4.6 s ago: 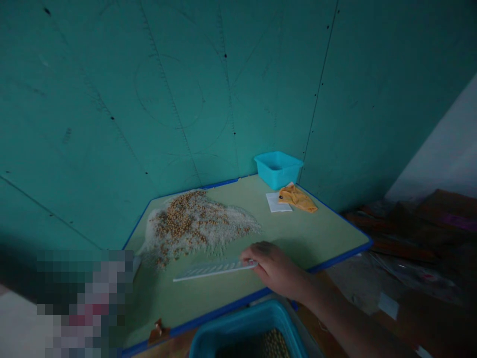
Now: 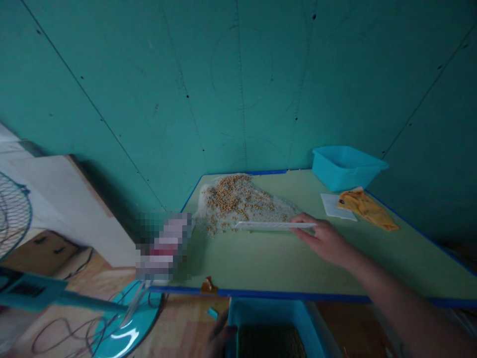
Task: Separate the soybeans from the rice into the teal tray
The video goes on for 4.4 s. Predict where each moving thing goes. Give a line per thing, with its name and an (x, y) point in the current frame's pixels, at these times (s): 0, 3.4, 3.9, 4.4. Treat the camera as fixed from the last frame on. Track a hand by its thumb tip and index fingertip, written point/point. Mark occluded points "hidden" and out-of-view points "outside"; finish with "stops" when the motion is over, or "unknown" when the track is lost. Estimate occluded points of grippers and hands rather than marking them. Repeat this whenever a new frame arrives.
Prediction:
white slotted plastic scraper: (274, 226) (298, 353) (299, 350) (292, 351)
teal tray with beans: (272, 333) (272, 344) stops
right hand: (292, 227)/(288, 229) outside/(306, 355) outside outside/(288, 325)

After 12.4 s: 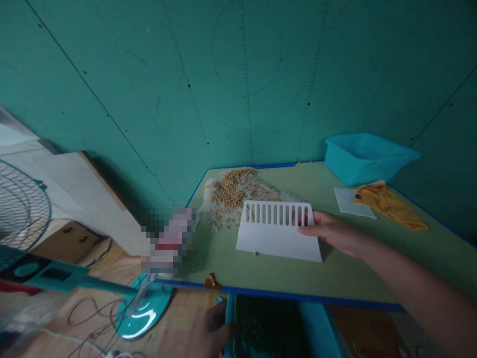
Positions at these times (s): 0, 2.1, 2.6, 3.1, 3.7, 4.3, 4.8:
white slotted plastic scraper: (279, 230) (223, 204) (232, 211) (236, 217) (238, 219) stops
teal tray with beans: (279, 330) hidden hidden (245, 338) (252, 336) (252, 341) (254, 341)
right hand: (297, 231)/(294, 225) (240, 198)/(237, 195) (249, 202)/(246, 201) (253, 203)/(251, 202) (252, 204)/(252, 202) (249, 206)/(249, 203) (248, 208)/(249, 205)

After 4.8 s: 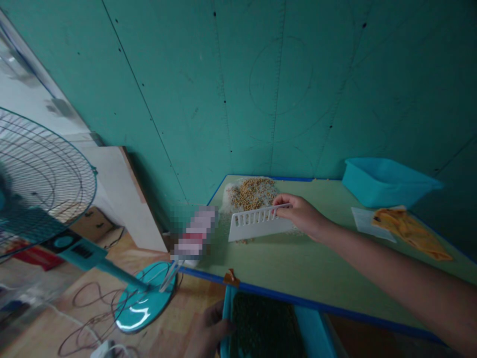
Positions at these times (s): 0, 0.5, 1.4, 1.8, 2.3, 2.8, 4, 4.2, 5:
white slotted plastic scraper: (261, 223) (260, 228) (265, 238) (267, 241) (287, 224) (305, 235) (316, 264) (303, 255) (271, 238)
teal tray with beans: (276, 329) (276, 330) (279, 331) (281, 332) (281, 331) (307, 337) (302, 343) (279, 336) (245, 330)
left hand: (236, 326)/(243, 317) (236, 328)/(244, 315) (236, 327)/(243, 312) (239, 326)/(247, 313) (240, 328)/(247, 317) (263, 333)/(266, 327) (260, 329)/(262, 321) (241, 331)/(246, 319) (206, 327)/(212, 314)
right hand: (273, 212)/(274, 209) (272, 216)/(272, 214) (281, 227)/(280, 226) (287, 235)/(283, 232) (303, 213)/(302, 208) (320, 223)/(317, 214) (332, 249)/(331, 241) (319, 240)/(319, 234) (279, 224)/(276, 216)

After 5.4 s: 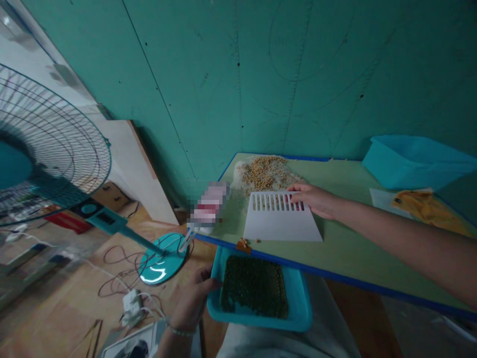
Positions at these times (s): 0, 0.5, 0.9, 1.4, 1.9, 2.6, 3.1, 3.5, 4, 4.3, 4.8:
white slotted plastic scraper: (282, 216) (286, 226) (289, 231) (290, 233) (292, 234) (292, 233) (302, 221) (322, 186) (308, 184) (307, 188) (305, 190)
teal tray with beans: (259, 288) (267, 292) (271, 293) (272, 295) (273, 295) (273, 294) (273, 293) (279, 295) (283, 292) (284, 290) (288, 286)
left hand: (223, 285)/(229, 271) (231, 286)/(235, 277) (233, 287)/(238, 275) (234, 287)/(242, 275) (234, 288)/(241, 275) (235, 287)/(242, 274) (235, 288)/(241, 276) (243, 286)/(247, 278) unknown
right hand: (289, 203)/(286, 196) (295, 211)/(292, 204) (298, 216)/(295, 208) (300, 217)/(296, 210) (301, 217)/(298, 211) (303, 218)/(299, 210) (315, 205)/(311, 198) (339, 176)/(339, 170) (321, 173)/(319, 170) (321, 176)/(318, 172) (318, 178)/(314, 174)

